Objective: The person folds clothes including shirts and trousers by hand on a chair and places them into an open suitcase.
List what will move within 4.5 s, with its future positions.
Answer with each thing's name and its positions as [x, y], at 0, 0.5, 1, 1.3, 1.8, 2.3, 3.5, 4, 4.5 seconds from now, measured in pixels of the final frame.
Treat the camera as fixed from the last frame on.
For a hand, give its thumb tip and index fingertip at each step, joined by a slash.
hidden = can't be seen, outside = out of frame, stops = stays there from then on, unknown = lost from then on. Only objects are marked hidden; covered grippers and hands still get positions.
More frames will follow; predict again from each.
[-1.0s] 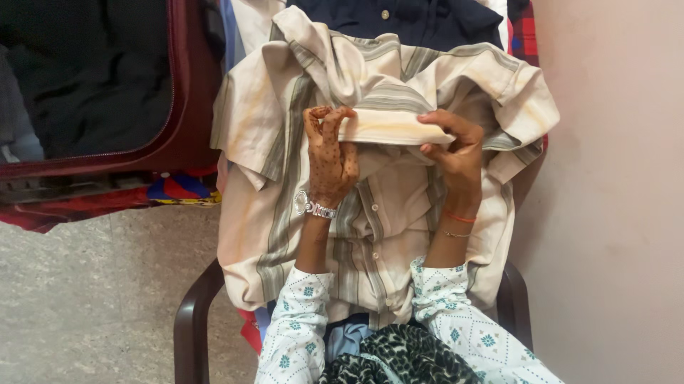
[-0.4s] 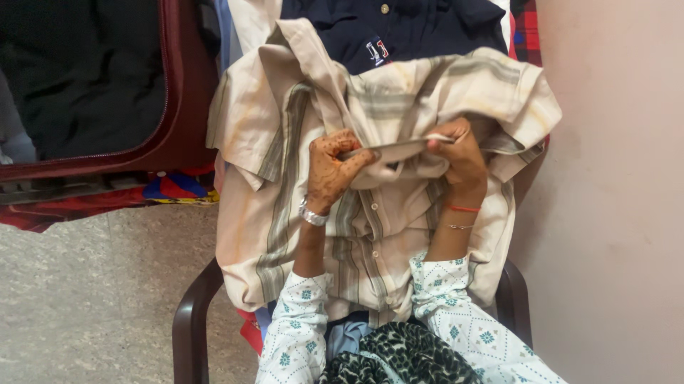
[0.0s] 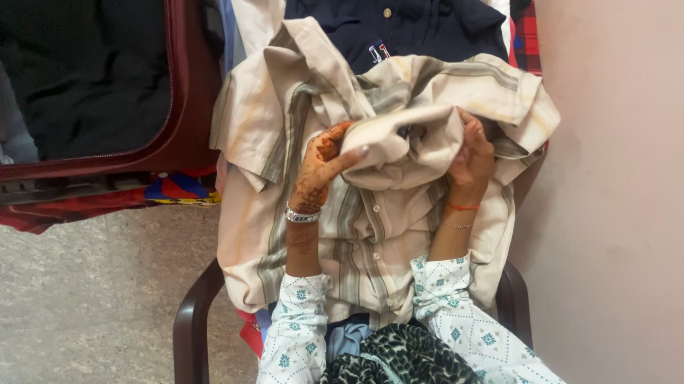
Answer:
cream striped short-sleeve shirt: [379, 187] [378, 187] [376, 183] [375, 183] [380, 184] [379, 182] [375, 178] [368, 171] [362, 129]
left hand: [362, 152]/[364, 127] [341, 140]/[332, 106] [307, 146]/[307, 117] [326, 145]/[326, 124] [353, 149]/[359, 127] [319, 154]/[306, 114] [290, 77]/[297, 83] [187, 68]/[209, 64] outside
right hand: [477, 125]/[449, 112] [439, 141]/[433, 90] [429, 143]/[448, 88] [420, 131]/[441, 86] [425, 126]/[438, 95] [473, 129]/[485, 105] [522, 100]/[540, 96] [554, 67]/[560, 52] outside

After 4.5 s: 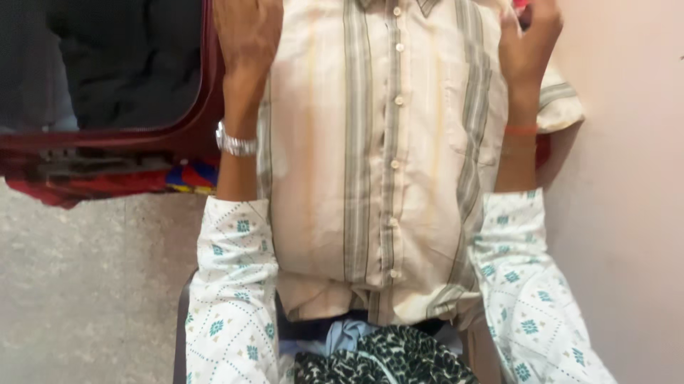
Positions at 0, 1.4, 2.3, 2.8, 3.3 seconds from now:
cream striped short-sleeve shirt: [385, 133] [386, 171] [384, 186] [387, 191] [391, 186]
left hand: [275, 4]/outside [300, 309]/[281, 287] [286, 322]/[268, 326] [206, 347]/[209, 332] [242, 356]/[238, 339]
right hand: [509, 29]/[510, 5] [452, 293]/[452, 275] [482, 310]/[491, 315] [495, 338]/[521, 325] [512, 320]/[546, 307]

